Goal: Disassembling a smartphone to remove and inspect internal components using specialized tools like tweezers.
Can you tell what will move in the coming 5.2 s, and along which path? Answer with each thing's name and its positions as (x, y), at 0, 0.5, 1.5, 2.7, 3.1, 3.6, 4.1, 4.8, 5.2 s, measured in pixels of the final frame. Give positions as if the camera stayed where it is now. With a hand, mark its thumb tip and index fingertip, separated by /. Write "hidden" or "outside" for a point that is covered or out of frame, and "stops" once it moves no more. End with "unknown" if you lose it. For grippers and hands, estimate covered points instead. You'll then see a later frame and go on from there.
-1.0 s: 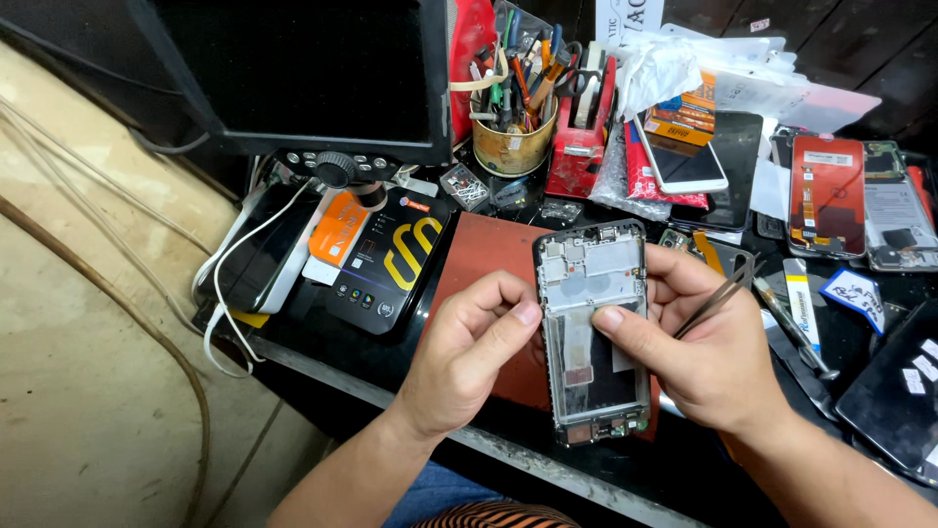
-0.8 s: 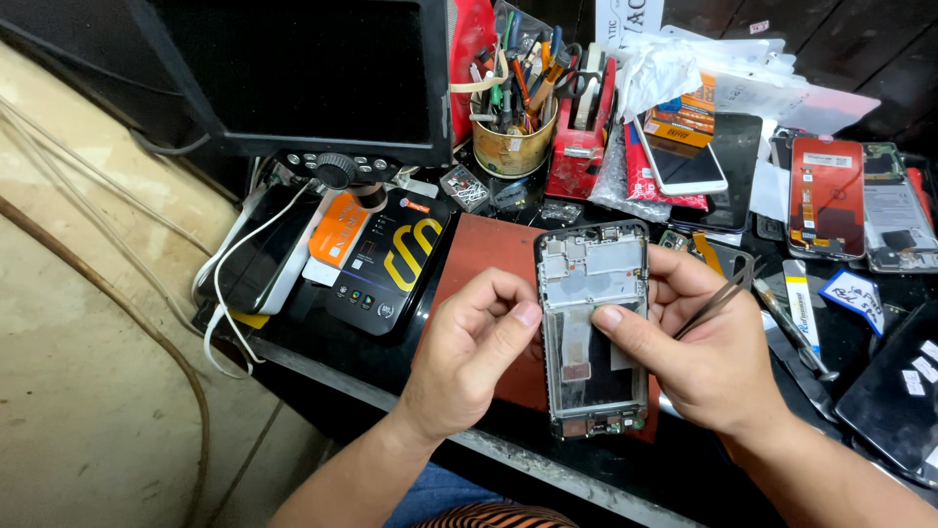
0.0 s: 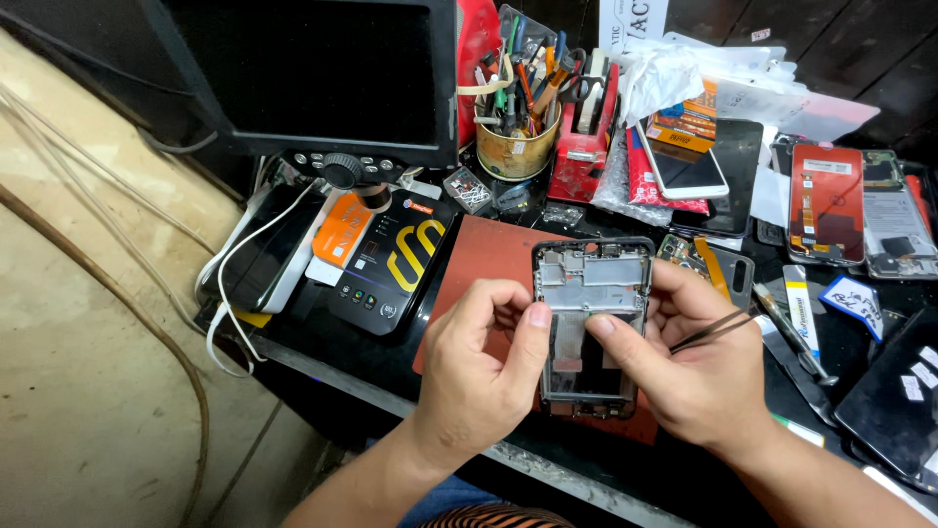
disassembled smartphone frame: (591, 326) (586, 324) (550, 314) (561, 345) (566, 353) (561, 356) (561, 360) stops
metal tweezers: (712, 330) (702, 348) hidden (565, 286) stops
long metal scalpel: (797, 373) (797, 373) (732, 225) (747, 315) (752, 319) (740, 308) (733, 305) stops
left hand: (541, 308)/(530, 310) (534, 304)/(525, 315) (509, 315)/(508, 272) (534, 318)/(548, 306) (541, 322)/(555, 314) (540, 326)/(554, 315) stops
right hand: (600, 328)/(610, 269) (596, 330)/(612, 274) (728, 233)/(748, 140) (647, 317)/(661, 308) (647, 324)/(659, 314) (641, 321)/(653, 312) (634, 318)/(644, 312) (632, 319)/(638, 309) (631, 321)/(636, 312)

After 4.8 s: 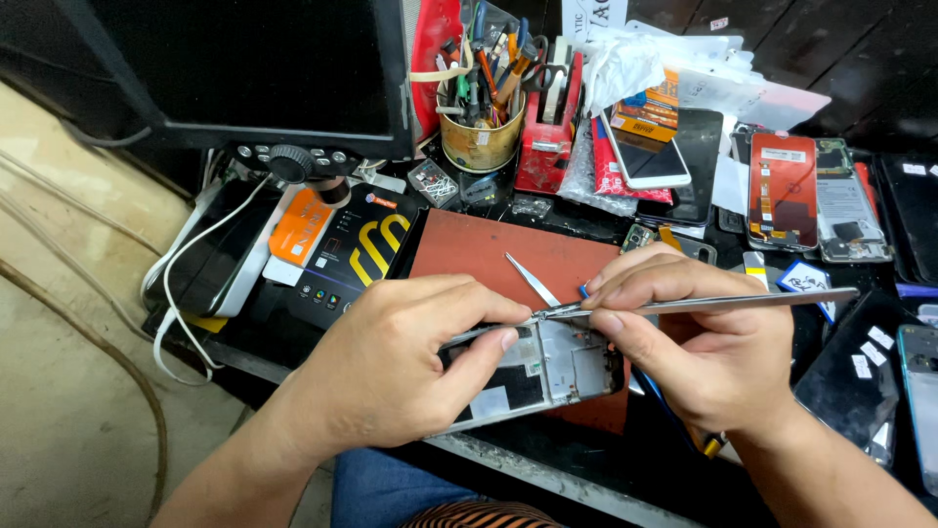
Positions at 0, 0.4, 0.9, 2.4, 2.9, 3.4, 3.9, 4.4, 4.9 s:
disassembled smartphone frame: (531, 367) (529, 370) (525, 367) (524, 374) (532, 378) (535, 383) stops
long metal scalpel: (701, 304) (696, 302) (691, 298) (697, 312) (711, 309) (717, 317) (713, 319) (707, 322) (721, 312)
left hand: (507, 335)/(522, 323) (509, 335)/(523, 324) (507, 334)/(521, 324) (505, 344)/(536, 314) (507, 347)/(545, 327) (508, 350)/(547, 329) (510, 352)/(548, 331) (510, 352)/(549, 317) (503, 346)/(541, 322)

